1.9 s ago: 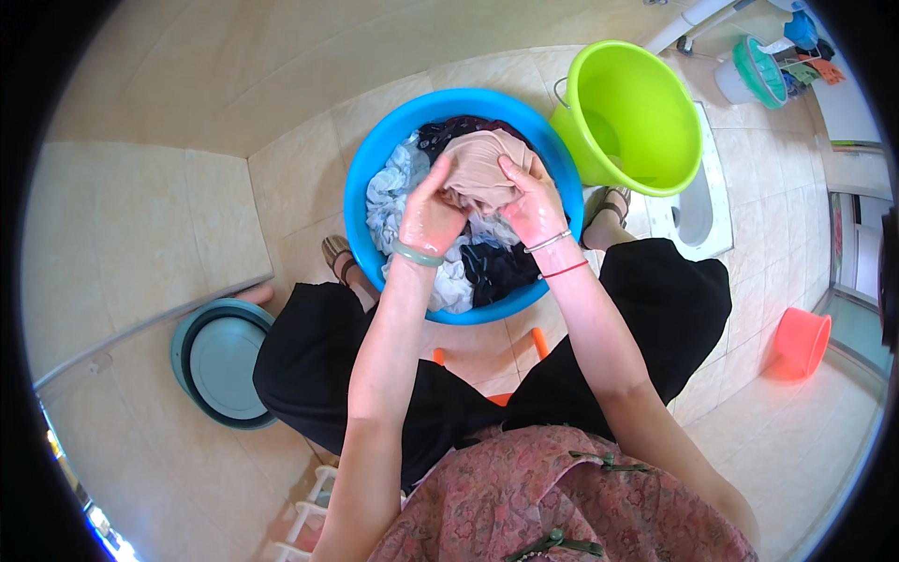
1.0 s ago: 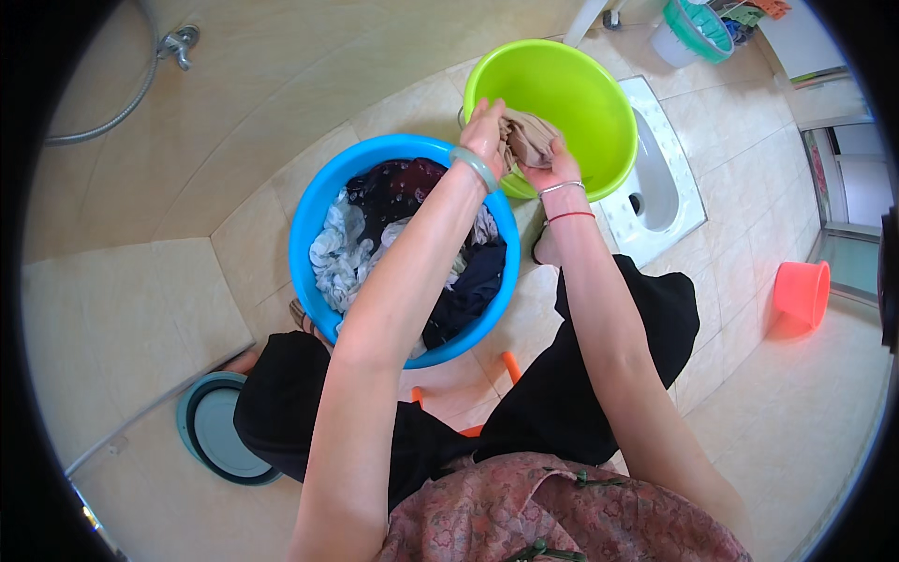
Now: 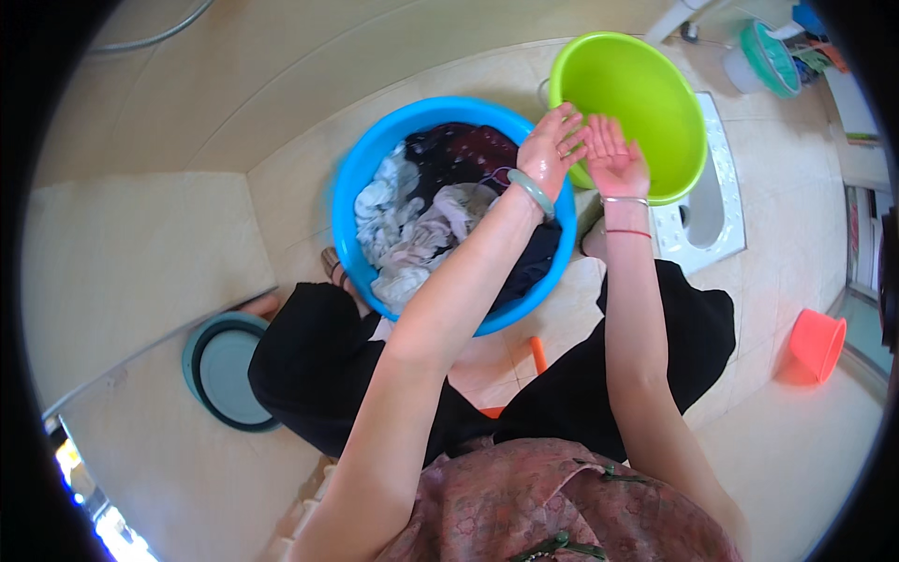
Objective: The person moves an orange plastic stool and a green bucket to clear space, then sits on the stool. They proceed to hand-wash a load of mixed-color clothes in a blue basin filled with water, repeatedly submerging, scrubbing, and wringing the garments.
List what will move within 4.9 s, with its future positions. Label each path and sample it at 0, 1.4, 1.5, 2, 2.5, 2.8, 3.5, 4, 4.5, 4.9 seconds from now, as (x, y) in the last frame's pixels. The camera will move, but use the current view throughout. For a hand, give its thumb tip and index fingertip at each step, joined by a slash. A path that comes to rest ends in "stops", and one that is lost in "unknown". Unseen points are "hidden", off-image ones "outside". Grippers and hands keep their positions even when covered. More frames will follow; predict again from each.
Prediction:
pale lavender garment: (452, 216) (449, 228) (452, 236) (414, 240) (400, 218) (394, 195) (383, 207) stops
white garment: (399, 285) (399, 285) (399, 285) (399, 285) (399, 285) (399, 285) (421, 295) (414, 276) (419, 297) (418, 300)
light grey striped garment: hidden hidden hidden hidden (484, 223) (472, 221) (457, 226) (466, 215) stops
left hand: (552, 109)/(565, 107) (437, 225)/(432, 212) (447, 233)/(436, 213) (423, 197)/(443, 203) (402, 204)/(386, 182) (449, 249)/(457, 217) (423, 302)/(433, 276) (422, 257)/(431, 242) (401, 299)/(411, 303) (409, 299)/(416, 295)
right hand: (629, 139)/(606, 120) (475, 260)/(486, 262) (490, 245)/(498, 254) (459, 205)/(441, 208) (442, 228)/(454, 205) (501, 239)/(505, 236) (476, 245)/(472, 228) (473, 246)/(469, 224) (500, 253)/(493, 226) (472, 278)/(452, 247)

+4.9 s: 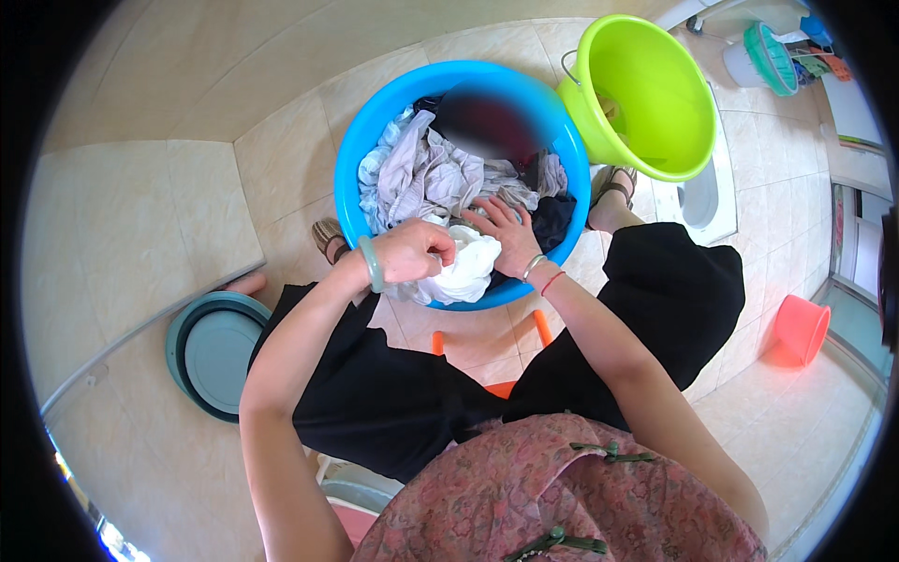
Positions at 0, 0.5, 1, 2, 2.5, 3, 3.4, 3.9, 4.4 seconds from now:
pale lavender garment: (413, 166) (413, 166) (413, 166) (408, 140) (417, 137) (426, 145) stops
white garment: (457, 264) (419, 206) (407, 208) (377, 209) stops
maroon garment: (497, 122) (497, 122) (497, 122) (516, 135) (508, 173) (504, 207) (484, 216) (504, 248) (473, 231)
left hand: (431, 267)/(438, 263) (379, 186)/(385, 184) (409, 184)/(399, 136) (445, 192)/(451, 170) (449, 177)/(446, 156) (483, 201)/(471, 150) (464, 214)/(462, 182) (489, 250)/(520, 213) (432, 209)/(438, 172)
right hand: (487, 248)/(468, 215) (459, 240)/(453, 217) (434, 230)/(447, 179) (491, 156)/(488, 133) (507, 200)/(507, 182) (491, 277)/(480, 265) (523, 237)/(524, 234) (527, 235)/(531, 227) (484, 276)/(497, 264)

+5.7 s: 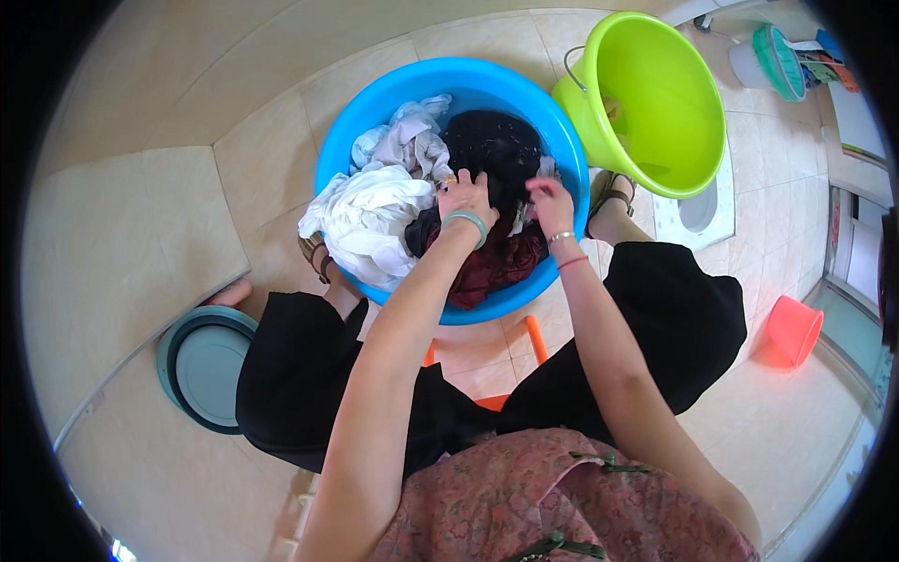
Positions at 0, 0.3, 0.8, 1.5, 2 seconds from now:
black garment: (492, 157) (472, 206) (445, 238) (447, 237) (445, 247)
left hand: (490, 212)/(479, 176) (474, 276)/(479, 267) (447, 295)/(457, 284) (510, 230)/(503, 215) (494, 230)/(478, 202)
right hand: (531, 189)/(527, 185) (472, 177)/(496, 134) (464, 246)/(469, 229) (489, 171)/(505, 146) (516, 149)/(512, 144)

